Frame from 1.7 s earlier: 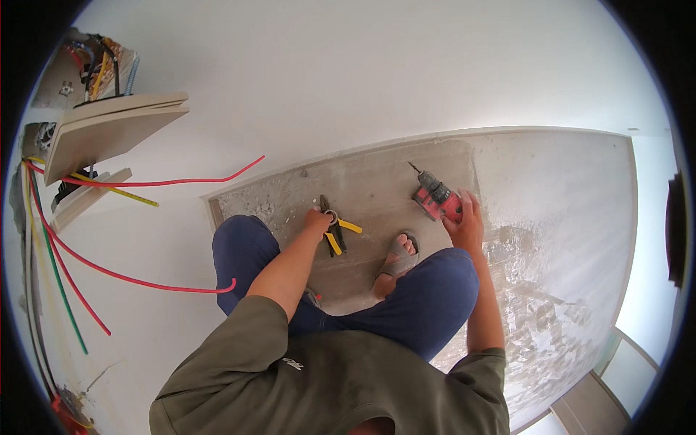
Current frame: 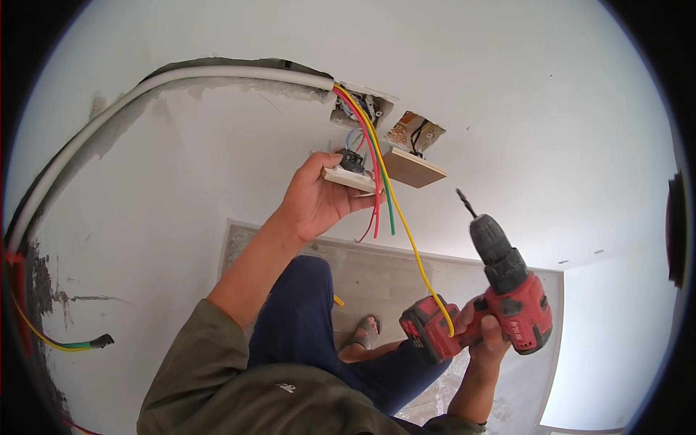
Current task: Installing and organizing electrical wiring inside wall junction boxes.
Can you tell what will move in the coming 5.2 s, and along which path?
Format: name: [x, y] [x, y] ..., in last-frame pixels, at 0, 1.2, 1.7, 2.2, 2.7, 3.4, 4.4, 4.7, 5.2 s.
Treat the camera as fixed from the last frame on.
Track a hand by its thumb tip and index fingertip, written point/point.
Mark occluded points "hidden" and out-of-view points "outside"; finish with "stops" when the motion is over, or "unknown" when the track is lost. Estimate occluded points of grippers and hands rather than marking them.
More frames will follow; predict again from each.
red cordless drill: [506, 301] [447, 226] [446, 222] [459, 228] [435, 230] [449, 228] [505, 277] [522, 312] [518, 303]
white socket with black back: [350, 174] [345, 173] [345, 173] [349, 174] [345, 174] [350, 176] [316, 194] [253, 241] hidden
left hand: [338, 151]/[365, 155] [331, 143]/[360, 150] [336, 146]/[364, 154] [335, 146]/[359, 151] [336, 149]/[354, 152] [335, 149]/[354, 150] [300, 177]/[310, 169] [262, 252]/[249, 227] [288, 217]/[290, 207]
right hand: [486, 317]/[479, 295] [428, 264]/[433, 233] [424, 259]/[424, 239] [433, 263]/[434, 239] [418, 263]/[419, 238] [430, 263]/[432, 235] [468, 312]/[471, 282] [482, 338]/[493, 310] [484, 326]/[490, 296]

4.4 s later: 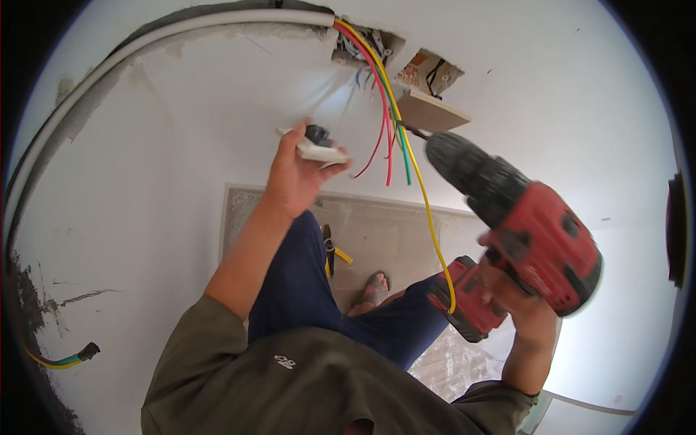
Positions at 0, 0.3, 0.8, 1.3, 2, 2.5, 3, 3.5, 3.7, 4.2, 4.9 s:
red cordless drill: [527, 241] [541, 279] [538, 270] [540, 246] [520, 231] [509, 200] [519, 181] [514, 183] [509, 183] [516, 177] [509, 180]
white socket with black back: [318, 147] [255, 202] hidden hidden hidden hidden hidden hidden hidden hidden hidden
beige switch plate: [431, 111] [431, 111] [431, 111] [437, 117] [425, 119] [424, 120] [435, 121] [422, 139] [419, 141] [419, 137] [419, 133]
left hand: [299, 129]/[311, 121] [265, 213]/[250, 189] [290, 174]/[291, 164] [423, 105]/[417, 114] [391, 78]/[420, 111] [378, 68]/[418, 111] [401, 107]/[408, 110] [423, 140]/[386, 111] [424, 143]/[381, 114] [420, 139]/[379, 113] [422, 137]/[379, 109]
right hand: [488, 277]/[492, 244] [499, 304]/[511, 274] [502, 292]/[509, 260] [505, 266]/[511, 237] [490, 253]/[492, 228] [490, 230]/[484, 206] [504, 220]/[497, 194] [508, 217]/[500, 196] [504, 213]/[496, 196] [512, 210]/[505, 194] [505, 209]/[501, 194]

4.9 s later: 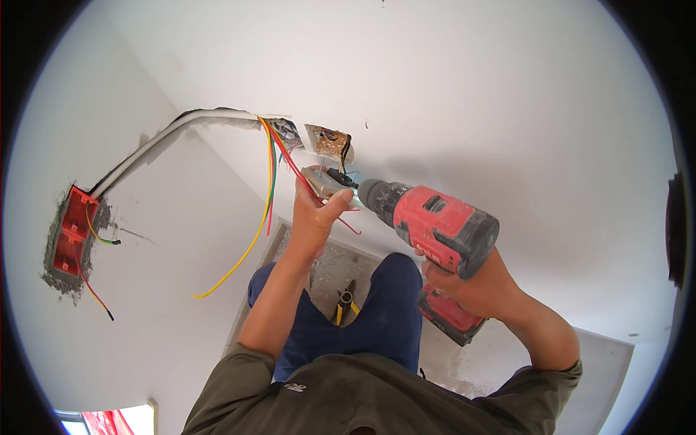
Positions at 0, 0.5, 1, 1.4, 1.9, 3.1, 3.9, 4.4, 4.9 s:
red cordless drill: [437, 231] [465, 245] [455, 252] [429, 254] [404, 257] [471, 336] [471, 345] [475, 355] [478, 354]
beige switch plate: [329, 185] [333, 184] [328, 178] [341, 174] [339, 174] [322, 269] [320, 256] stops
thick yellow, green and red wires: [270, 187] [270, 187] [270, 187] [270, 187] [270, 187] [270, 187] [270, 187] [274, 167] [262, 160]
left hand: [349, 190]/[327, 169] [303, 171]/[333, 167] [327, 187]/[304, 166] [268, 158]/[315, 166] [264, 153]/[311, 166] [335, 270]/[308, 258] [260, 223]/[264, 220] [257, 159]/[270, 156] [279, 168]/[286, 164]
right hand: [427, 264]/[424, 246] [447, 284]/[443, 261] [436, 280]/[430, 260] [414, 278]/[406, 258] [389, 279]/[381, 265] [457, 349]/[460, 339] [458, 340]/[463, 339] [461, 351]/[462, 353] [452, 346]/[449, 348]

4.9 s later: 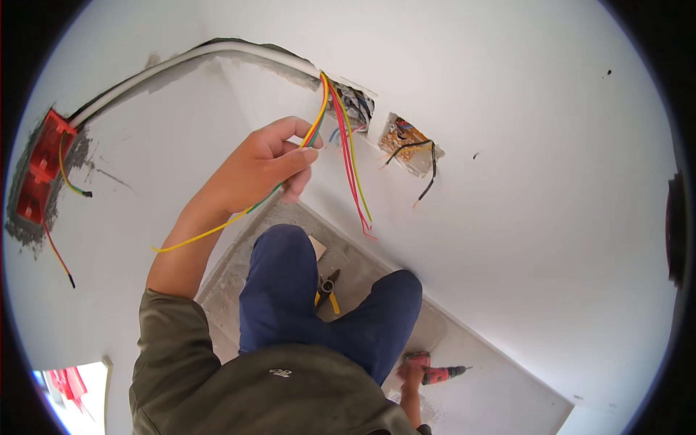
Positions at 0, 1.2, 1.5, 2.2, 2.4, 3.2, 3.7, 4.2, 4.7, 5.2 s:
red cordless drill: [432, 373] hidden hidden hidden hidden hidden [407, 362] stops
thick yellow, green and red wires: [304, 145] [286, 168] [260, 154] [227, 231] stops
thin red and yellow wires: [351, 165] [361, 177] [372, 156] [387, 208] [391, 213] [398, 209] [343, 221] [349, 204] [331, 195] [316, 159]
left hand: [314, 153]/[323, 149] [321, 189]/[334, 156] [331, 183]/[338, 126] [371, 201]/[371, 196] [375, 208]/[367, 197] [362, 194]/[366, 186] [304, 200]/[322, 194] [307, 194]/[325, 186] [306, 194]/[323, 184] [308, 164]/[321, 153]
right hand: [410, 360]/[407, 360] [383, 217]/[370, 208] [395, 211]/[392, 196] [427, 235]/[419, 213] [430, 232]/[420, 211] [490, 256]/[483, 234] [429, 254]/[431, 242] [398, 236]/[403, 224] [369, 218]/[371, 204] [365, 188]/[365, 177]

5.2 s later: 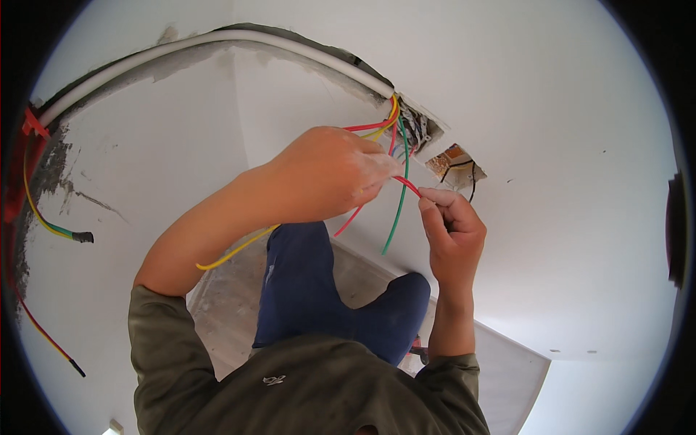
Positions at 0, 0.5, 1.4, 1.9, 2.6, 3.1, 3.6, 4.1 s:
thick yellow, green and red wires: [395, 158] [395, 158] [388, 189] [393, 192] [385, 178] [384, 183] [384, 191] [384, 195]
thin red and yellow wires: [402, 181] [409, 154] [410, 117] [404, 122] [403, 121] [406, 119] [421, 124] [428, 131]
left hand: [376, 181]/[389, 171] [369, 152]/[380, 140] [377, 137]/[388, 116] [382, 140]/[392, 129] [383, 121]/[385, 112] [380, 121]/[385, 114] [387, 133]/[390, 128] [387, 139]/[395, 128]
right hand: [420, 203]/[418, 193] [415, 197]/[424, 166] [378, 186]/[412, 148] [369, 184]/[403, 143] [382, 194]/[413, 162] [433, 228]/[438, 188] [468, 200]/[453, 161] [457, 204]/[452, 174]

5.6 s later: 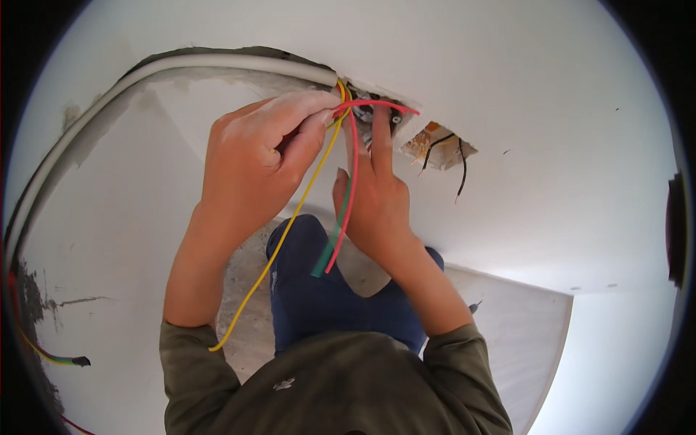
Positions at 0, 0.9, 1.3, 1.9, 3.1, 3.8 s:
thick yellow, green and red wires: [343, 174] [339, 187] [330, 185] [334, 192] [332, 220] [332, 232]
thin red and yellow wires: [370, 103] [376, 99] [379, 96] [378, 108] [374, 106] [386, 101]
left hand: [320, 117]/[328, 103] [322, 106]/[331, 94] [317, 104]/[326, 93] [318, 112]/[327, 103] [324, 130]/[331, 108] [341, 126]/[346, 110]
right hand: [349, 176]/[349, 133] [352, 150]/[363, 125] [336, 159]/[344, 133] [362, 118]/[337, 150] [357, 175]/[388, 134] [358, 173]/[397, 109]

